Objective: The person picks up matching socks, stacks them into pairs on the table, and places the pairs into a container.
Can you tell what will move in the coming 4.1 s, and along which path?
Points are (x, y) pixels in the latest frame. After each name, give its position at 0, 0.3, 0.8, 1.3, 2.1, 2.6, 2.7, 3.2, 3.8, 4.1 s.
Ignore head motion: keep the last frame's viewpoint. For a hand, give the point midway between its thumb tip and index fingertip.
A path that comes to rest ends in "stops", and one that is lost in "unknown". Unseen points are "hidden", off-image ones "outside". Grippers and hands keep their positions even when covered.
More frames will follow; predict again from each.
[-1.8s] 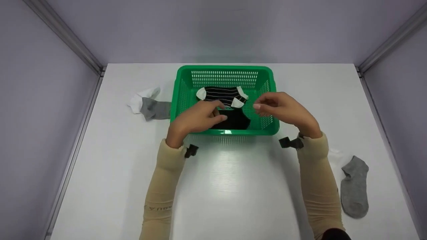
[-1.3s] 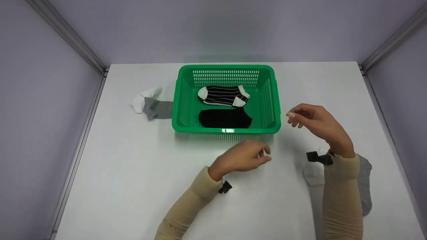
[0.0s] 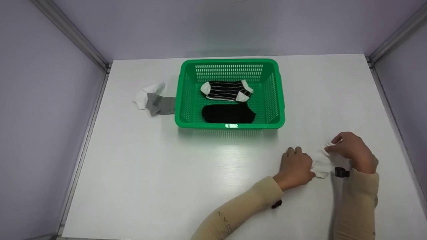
white ankle sock: (322, 162) (314, 162) (280, 154) (257, 154) (236, 154) (235, 151) (235, 152) (235, 151) (233, 149) (231, 146)
left hand: (308, 169) (296, 167) (262, 155) (239, 146) (218, 145) (214, 149) (212, 149) (216, 145) (213, 144) (211, 141)
right hand: (330, 145) (319, 147) (292, 148) (272, 154) (258, 151) (261, 149) (261, 149) (258, 148) stops

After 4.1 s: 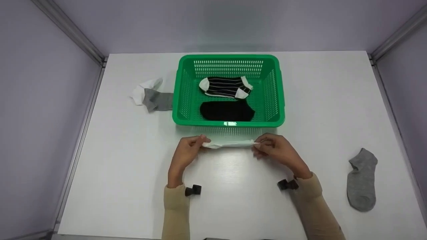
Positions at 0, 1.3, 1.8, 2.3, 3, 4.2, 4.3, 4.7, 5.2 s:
left hand: (210, 139) (210, 141) (212, 139) (223, 142) (223, 147) (217, 142) (217, 141) (225, 139) (230, 141)
right hand: (255, 144) (255, 147) (255, 144) (250, 145) (255, 143) (255, 140) (255, 139) (248, 141) (247, 137)

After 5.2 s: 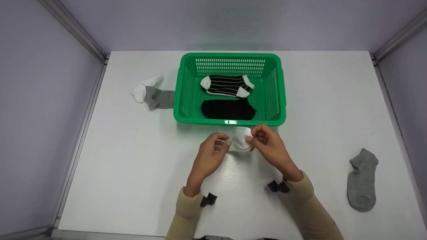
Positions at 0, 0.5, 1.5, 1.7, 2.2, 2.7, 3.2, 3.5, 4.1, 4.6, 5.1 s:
white ankle sock: (236, 140) (243, 144) (236, 146) (234, 146) (232, 147) (232, 149) (233, 148) (234, 147) (236, 148) (235, 149) (231, 148)
left hand: (231, 140) (241, 142) (228, 133) (224, 132) (218, 138) (214, 142) (212, 140) (215, 137) (224, 145) (224, 144) (211, 138)
right hand: (248, 136) (244, 137) (237, 149) (241, 153) (250, 144) (252, 143) (256, 140) (259, 135) (251, 144) (247, 144) (241, 144)

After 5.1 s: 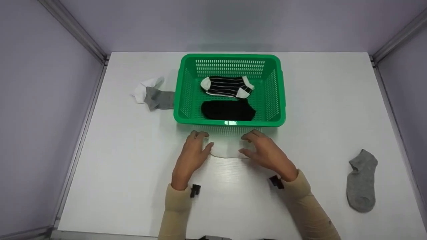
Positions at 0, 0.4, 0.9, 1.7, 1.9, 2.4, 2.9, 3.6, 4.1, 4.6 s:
white ankle sock: (144, 89) (144, 89) (144, 89) (144, 89) (144, 89) (138, 90) (139, 95) (135, 87) (137, 80) (168, 100)
left hand: (211, 138) (189, 133) (164, 120) (145, 103) (145, 101) (138, 97) (137, 98) (129, 95) (128, 85) (155, 100)
right hand: (241, 144) (227, 134) (193, 108) (151, 79) (149, 72) (154, 78) (153, 91) (144, 75) (148, 66) (184, 88)

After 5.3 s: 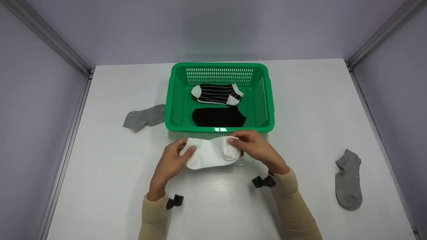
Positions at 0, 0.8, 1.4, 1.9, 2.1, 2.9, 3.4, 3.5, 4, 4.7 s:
white ankle sock: (211, 152) (226, 160) (225, 162) (225, 162) (225, 162) (225, 159) (224, 160) (222, 158) (211, 153) (223, 157)
left hand: (196, 144) (208, 154) (206, 155) (206, 156) (205, 155) (214, 154) (224, 154) (220, 153) (210, 145) (208, 150)
right hand: (228, 141) (246, 150) (247, 151) (245, 152) (245, 151) (234, 149) (225, 149) (228, 144) (226, 148) (242, 149)

